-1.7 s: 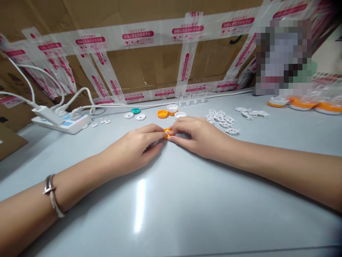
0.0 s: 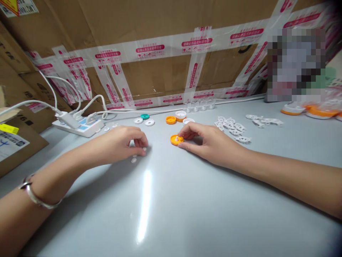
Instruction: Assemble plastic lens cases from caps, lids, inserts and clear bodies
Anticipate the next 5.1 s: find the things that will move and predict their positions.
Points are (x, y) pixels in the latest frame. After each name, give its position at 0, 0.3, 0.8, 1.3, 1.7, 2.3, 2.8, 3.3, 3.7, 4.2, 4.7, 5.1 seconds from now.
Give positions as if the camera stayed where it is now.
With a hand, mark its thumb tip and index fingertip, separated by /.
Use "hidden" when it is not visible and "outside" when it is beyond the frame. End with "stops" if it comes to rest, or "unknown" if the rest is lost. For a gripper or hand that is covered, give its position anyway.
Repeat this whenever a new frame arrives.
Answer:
small white disc insert: (144, 149) (147, 149) (175, 136) (175, 140) stops
small white disc insert: hidden hidden hidden hidden hidden (125, 148) (147, 144) (175, 138) (176, 140) stops
left hand: (146, 149)/(146, 148) (144, 149)/(146, 151) (172, 139)/(173, 142) (167, 140)/(174, 143) (163, 135)/(169, 136) (123, 150)/(124, 149) (139, 132)/(142, 134) (172, 136)/(175, 139) (169, 146)/(178, 147) (169, 146)/(178, 147) (168, 146)/(177, 148) (168, 135)/(174, 137)
right hand: (179, 144)/(180, 142) (180, 145)/(177, 141) (178, 144)/(173, 142) (178, 145)/(173, 140) (178, 145)/(173, 141) (180, 140)/(177, 131) (186, 131)/(182, 126) (185, 132)/(180, 135) (183, 138)/(178, 143) (184, 140)/(177, 144) (187, 142)/(180, 145) (189, 137)/(180, 138)

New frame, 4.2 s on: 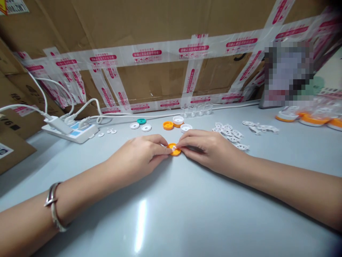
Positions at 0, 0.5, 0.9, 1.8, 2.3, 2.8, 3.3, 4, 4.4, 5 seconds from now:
orange round cap: (174, 150) (174, 150) (174, 149) (174, 149) (177, 150) (177, 150) (177, 152) (179, 151) (180, 152) (179, 155)
white round case body: (178, 119) (178, 119) (178, 119) (179, 116) (159, 137) (169, 146) (170, 147) (173, 150) (173, 153) (172, 156)
left hand: (167, 155)/(176, 155) (166, 155)/(175, 156) (165, 144)/(172, 145) (182, 120)/(182, 116) (159, 147)/(162, 127) (168, 153)/(174, 138) (168, 154)/(175, 139) (167, 157)/(178, 143) (168, 158)/(180, 148) (165, 159)/(180, 149)
right hand: (182, 149)/(176, 153) (186, 150)/(178, 154) (187, 146)/(179, 147) (178, 159)/(173, 145) (180, 159)/(173, 145) (175, 160)/(167, 143) (174, 161)/(165, 147) (173, 163)/(163, 146) (174, 163)/(163, 147) (173, 164)/(163, 155)

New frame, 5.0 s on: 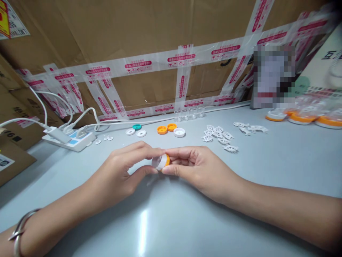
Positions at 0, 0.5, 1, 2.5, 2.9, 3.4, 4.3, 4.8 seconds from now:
orange round cap: (167, 161) (167, 161) (167, 163) (165, 164) (163, 158) (161, 166) (164, 170) (164, 171)
white round case body: (160, 162) (159, 161) (161, 165) (156, 162) (139, 165) (140, 186) stops
small white disc insert: hidden hidden hidden hidden (158, 160) (158, 169) hidden hidden
small white disc insert: hidden hidden hidden hidden (167, 156) (165, 163) hidden hidden
left hand: (154, 165)/(167, 155) (152, 165)/(166, 153) (153, 168)/(171, 159) (152, 167)/(161, 154) (137, 173)/(150, 160) (149, 175)/(154, 165) (161, 171)/(164, 174) (159, 172)/(161, 176)
right hand: (161, 170)/(152, 161) (160, 172)/(154, 157) (161, 174)/(154, 162) (158, 172)/(155, 159) (161, 167)/(160, 152) (160, 176)/(157, 160) (159, 191)/(162, 169) (161, 194)/(161, 170)

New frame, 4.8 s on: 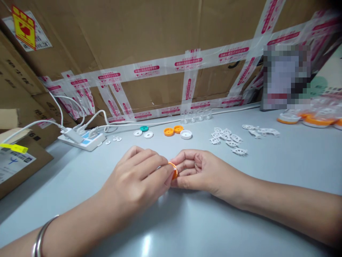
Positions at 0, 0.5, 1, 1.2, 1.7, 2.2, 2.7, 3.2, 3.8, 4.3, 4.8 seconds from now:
white round case body: (151, 184) (151, 184) (151, 184) (151, 184) (153, 176) (160, 162) (164, 163) (165, 165) (168, 167) (168, 170) (168, 171)
left hand: (169, 171)/(171, 175) (167, 172)/(173, 179) (165, 173)/(175, 179) (156, 166)/(165, 167) (152, 182)/(163, 173) (160, 172)/(167, 160) (162, 171)/(169, 159) (162, 171)/(170, 161) (164, 174)/(172, 163) (163, 176)/(171, 173) (163, 177)/(170, 175)
right hand: (171, 192)/(170, 170) (172, 194)/(172, 170) (170, 190)/(171, 170) (169, 179)/(173, 166) (171, 174)/(173, 163) (170, 177)/(174, 165) (168, 181)/(176, 166) (169, 181)/(175, 167) (169, 183)/(174, 166) (168, 186)/(172, 170) (167, 188)/(173, 170)

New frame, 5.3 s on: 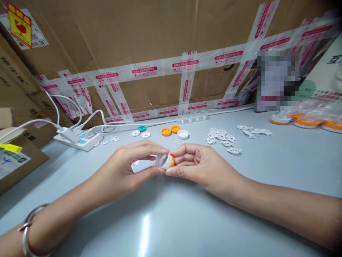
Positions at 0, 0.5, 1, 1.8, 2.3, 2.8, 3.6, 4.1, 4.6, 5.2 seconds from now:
white round case body: (164, 161) (163, 166) (167, 161) (167, 164) (166, 162) (165, 168) (161, 159) (148, 168) (153, 152) (160, 158)
left hand: (162, 169)/(172, 157) (161, 173)/(173, 163) (163, 168)/(172, 155) (160, 167)/(173, 159) (160, 168)/(171, 156) (160, 173)/(173, 164) (158, 166)/(166, 155) (148, 174)/(156, 164) (147, 163)/(157, 143) (153, 168)/(165, 150)
right hand: (164, 179)/(171, 160) (164, 183)/(172, 166) (167, 176)/(178, 163) (166, 180)/(169, 160) (166, 179)/(170, 161) (165, 184)/(165, 168) (163, 177)/(164, 163) (168, 175)/(166, 158) (167, 171)/(166, 159) (165, 176)/(168, 162)

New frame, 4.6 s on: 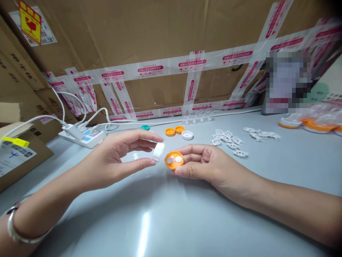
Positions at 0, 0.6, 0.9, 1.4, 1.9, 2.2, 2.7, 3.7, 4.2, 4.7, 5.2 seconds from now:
orange round cap: (174, 161) (174, 163) (174, 164) (176, 166) (177, 167) (178, 169) (177, 173) (170, 170) (173, 168) (174, 173) hidden
white round case body: (159, 151) (165, 158) (166, 161) (168, 164) (169, 168) (169, 169) (168, 172) (169, 161) (174, 159) (174, 163) (170, 163)
left hand: (152, 162)/(163, 142) (158, 167)/(171, 150) (160, 169)/(172, 153) (160, 170)/(173, 160) (162, 170)/(182, 166) (162, 170)/(184, 167) (162, 176)/(183, 168) (165, 161)/(170, 153) (165, 173)/(181, 163) (164, 174)/(178, 170) (165, 174)/(169, 173)
right hand: (173, 171)/(170, 159) (170, 176)/(173, 162) (169, 182)/(173, 163) (168, 184)/(171, 163) (168, 188)/(173, 166) (168, 190)/(173, 167) (169, 189)/(169, 172) (174, 165)/(165, 161) (178, 164)/(169, 162) (176, 173)/(168, 163) (172, 174)/(170, 158)

